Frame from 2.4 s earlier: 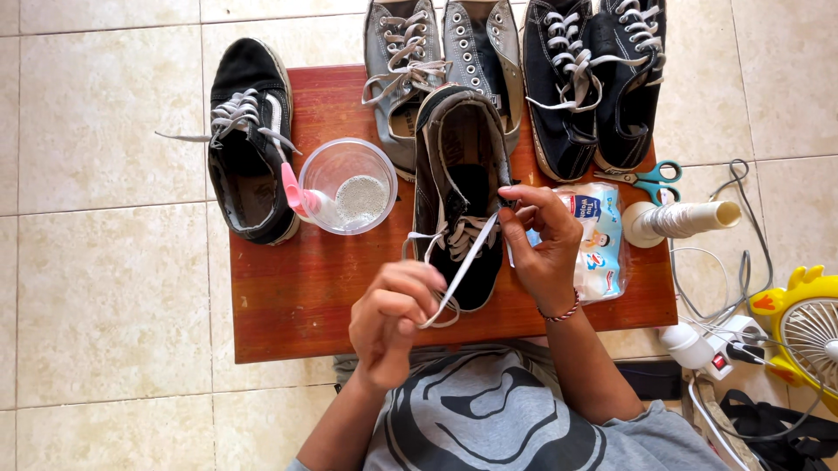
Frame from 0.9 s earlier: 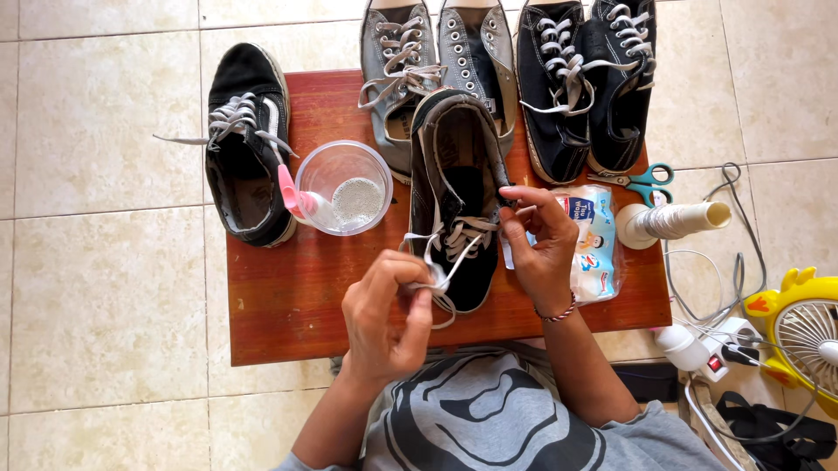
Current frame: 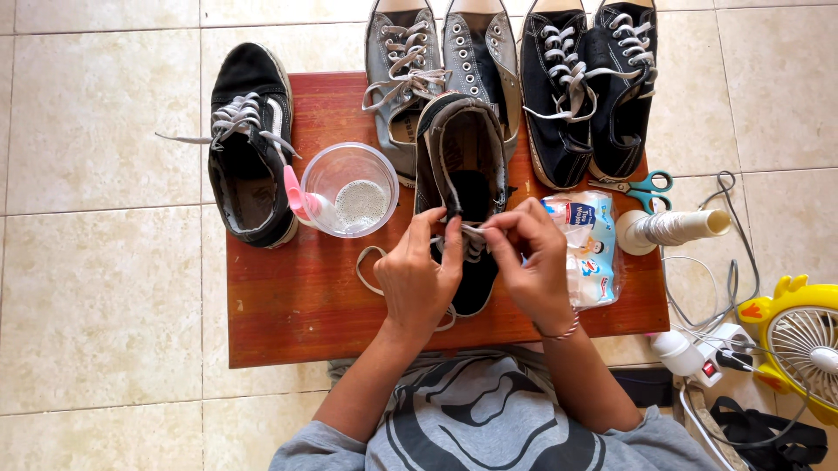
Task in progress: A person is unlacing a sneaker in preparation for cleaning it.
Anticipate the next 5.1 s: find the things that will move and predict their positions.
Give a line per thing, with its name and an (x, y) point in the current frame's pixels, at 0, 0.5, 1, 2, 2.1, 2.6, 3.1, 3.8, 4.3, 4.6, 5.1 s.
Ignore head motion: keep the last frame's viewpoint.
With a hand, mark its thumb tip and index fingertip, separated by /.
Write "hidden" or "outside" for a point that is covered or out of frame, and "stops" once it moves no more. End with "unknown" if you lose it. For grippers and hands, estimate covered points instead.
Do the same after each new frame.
white shoelace: (471, 237) (474, 245) (465, 239) (458, 237) (459, 238) (492, 246) (480, 246) (489, 242) (471, 243) (463, 248) (490, 240)
left hand: (456, 218)/(444, 212) (442, 223)/(441, 218) (441, 224)/(439, 218) (440, 224)/(438, 219) (439, 224)/(437, 219) (434, 225)/(431, 222) (467, 232)/(481, 218) (484, 242)/(492, 221) (441, 241)/(460, 243) (434, 262)/(445, 249) (465, 233)/(502, 211)
right hand: (488, 227)/(484, 231) (498, 240)/(502, 231) (482, 229)/(475, 233) (460, 231)/(451, 228) (470, 236)/(460, 231) (648, 249)/(630, 250) (486, 253)/(490, 229) (500, 213)/(504, 188) (509, 208)/(513, 188) (506, 209)/(509, 187) (504, 213)/(507, 188)

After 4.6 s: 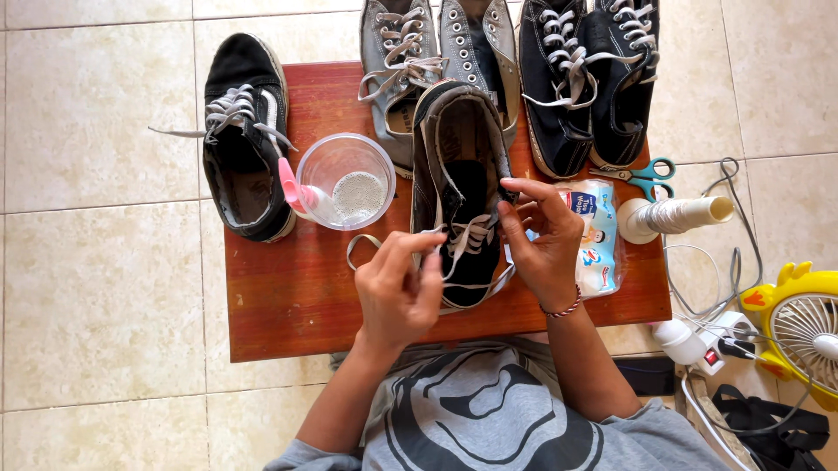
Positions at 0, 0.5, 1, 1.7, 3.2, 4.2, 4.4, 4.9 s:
white shoelace: (462, 241) (490, 232) (460, 240) (482, 235) (455, 244) (462, 242) (448, 238) (438, 241)
left hand: (433, 255)/(443, 242) (464, 225)/(501, 203) (417, 276)/(446, 258) (468, 233)/(481, 232) (451, 264)/(462, 262) (444, 242)/(454, 242) (451, 256)/(450, 256) (440, 261)/(409, 274)
right hand: (505, 201)/(509, 179) (503, 205)/(507, 180) (505, 204)/(509, 181) (506, 204)/(509, 182) (506, 204)/(508, 182) (507, 204)/(508, 185) (505, 205)/(506, 184) (496, 217)/(502, 192)

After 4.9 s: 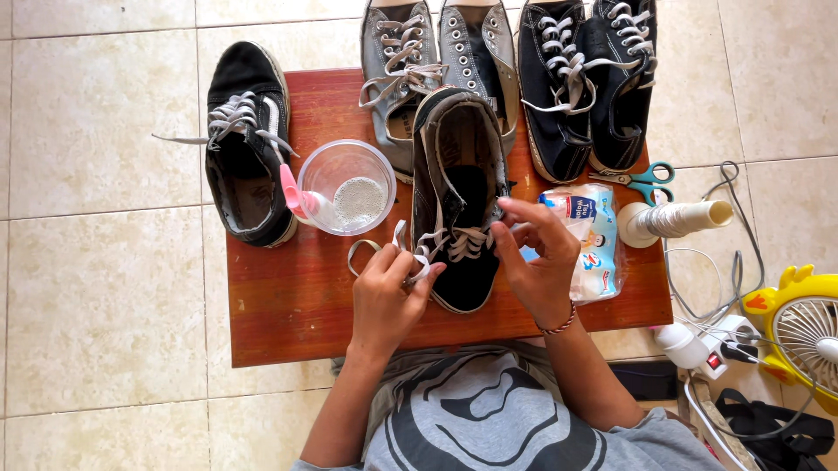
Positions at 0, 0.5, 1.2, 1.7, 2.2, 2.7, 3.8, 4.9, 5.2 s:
white shoelace: (440, 246) (441, 245) (437, 247) (450, 245) (465, 244) (468, 243) (468, 245) (475, 248) (477, 252)
left hand: (442, 265)/(411, 278) (455, 264)/(416, 282) (453, 271)/(412, 277) (449, 256)/(436, 252) (458, 230)/(446, 236) (443, 232)/(438, 236) (440, 234)/(438, 239) (438, 236)/(432, 241) (465, 246)/(467, 242)
right hand: (497, 221)/(503, 197) (469, 237)/(461, 226) (473, 240)/(469, 226) (478, 246)/(464, 234) (475, 240)/(471, 240) (492, 240)/(499, 246) (495, 248)/(483, 236) (558, 273)/(559, 284) (499, 294)/(533, 313)

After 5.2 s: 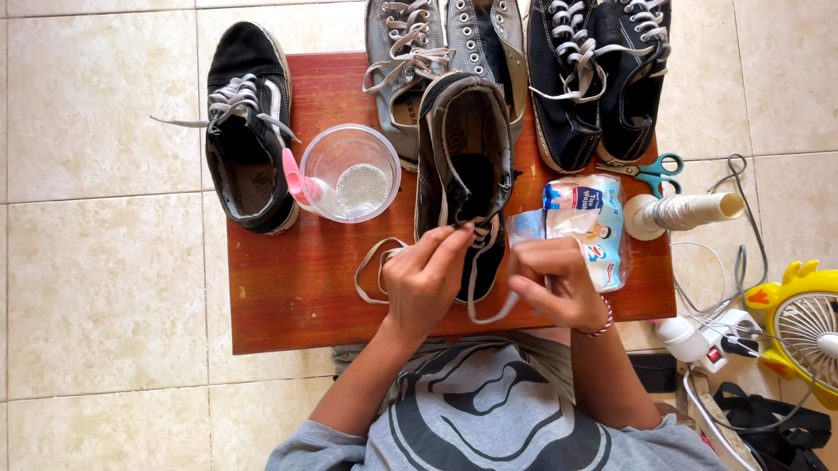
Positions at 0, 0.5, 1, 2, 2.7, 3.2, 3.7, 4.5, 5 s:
white shoelace: (482, 239) (482, 234) (470, 240) (468, 237) (470, 241) (486, 231) (465, 239) stops
left hand: (469, 234)/(472, 229) (478, 225)/(478, 227) (445, 256)/(453, 245) (451, 255)/(448, 251) (422, 262)/(436, 266) (484, 224)/(492, 204) (432, 260)/(444, 265) (458, 228)/(464, 202) (451, 222)/(455, 211)
right hand: (504, 283)/(538, 302) (486, 215)/(486, 208) (498, 211)/(497, 205) (501, 211)/(497, 205) (504, 210)/(504, 208) (502, 211)/(501, 204) (503, 211)/(503, 206) (474, 230)/(472, 224) (481, 248)/(519, 268)

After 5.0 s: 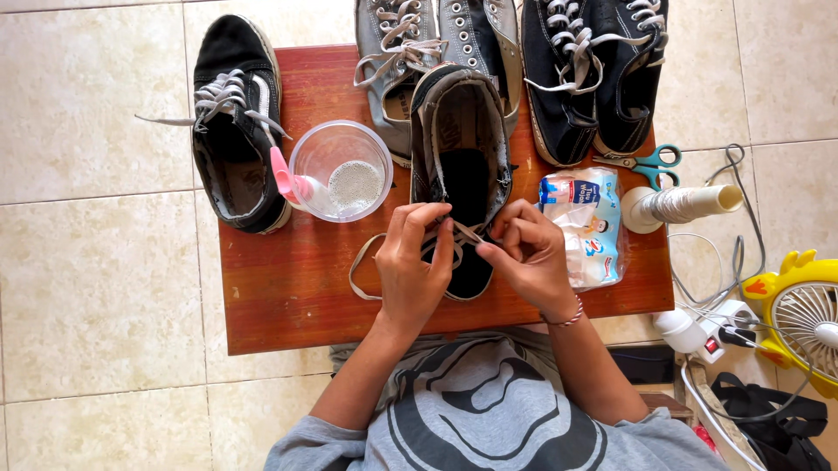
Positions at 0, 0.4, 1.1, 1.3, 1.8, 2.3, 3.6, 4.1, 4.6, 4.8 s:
white shoelace: (465, 234) (457, 238) (468, 232) (458, 234) (484, 228) (458, 234) (467, 235) (485, 236) (471, 236) (474, 236)
left hand: (446, 219)/(449, 207) (444, 218)/(448, 206) (445, 219)/(447, 207) (447, 221)/(449, 207) (442, 221)/(443, 210) (443, 220)/(445, 207) (442, 222)/(444, 210) (471, 234)/(468, 224) (461, 229)/(464, 227) (467, 236)/(467, 226)
right hand: (476, 245)/(515, 264) (461, 228)/(460, 225) (487, 243)/(498, 207) (465, 229)/(465, 220) (639, 230)/(634, 223) (462, 233)/(460, 226) (485, 238)/(492, 237) (487, 280)/(499, 273) (478, 211)/(502, 210) (489, 208)/(504, 204)

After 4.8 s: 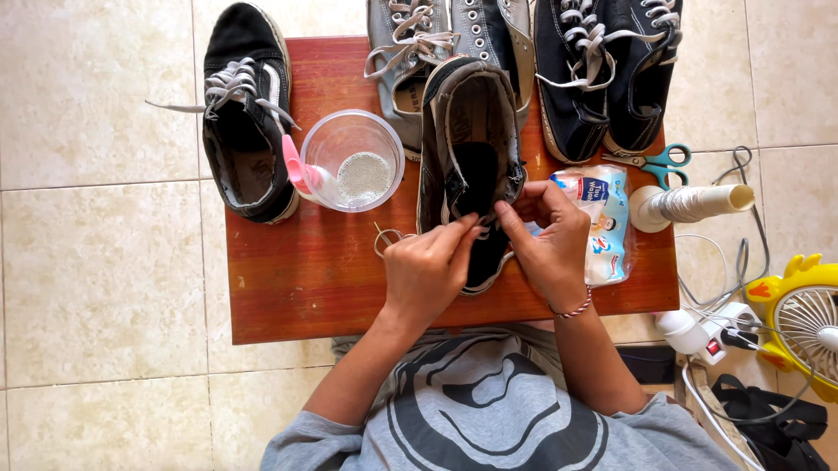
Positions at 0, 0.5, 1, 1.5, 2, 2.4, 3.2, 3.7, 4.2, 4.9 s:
left hand: (477, 228)/(477, 218) (464, 229)/(475, 225) (492, 231)/(483, 211) (472, 243)/(487, 239) (479, 256)/(481, 260) (453, 285)/(438, 249) (445, 336)/(461, 317) (450, 319)/(463, 310) (448, 320)/(473, 307) (466, 361)/(473, 314)
right hand: (499, 201)/(514, 197) (515, 197)/(529, 197) (508, 201)/(522, 201) (510, 206)/(522, 205) (514, 204)/(523, 203) (520, 199)/(528, 196) (508, 329)/(494, 306) (499, 312)/(483, 300) (518, 312)/(492, 301) (500, 335)/(511, 317)

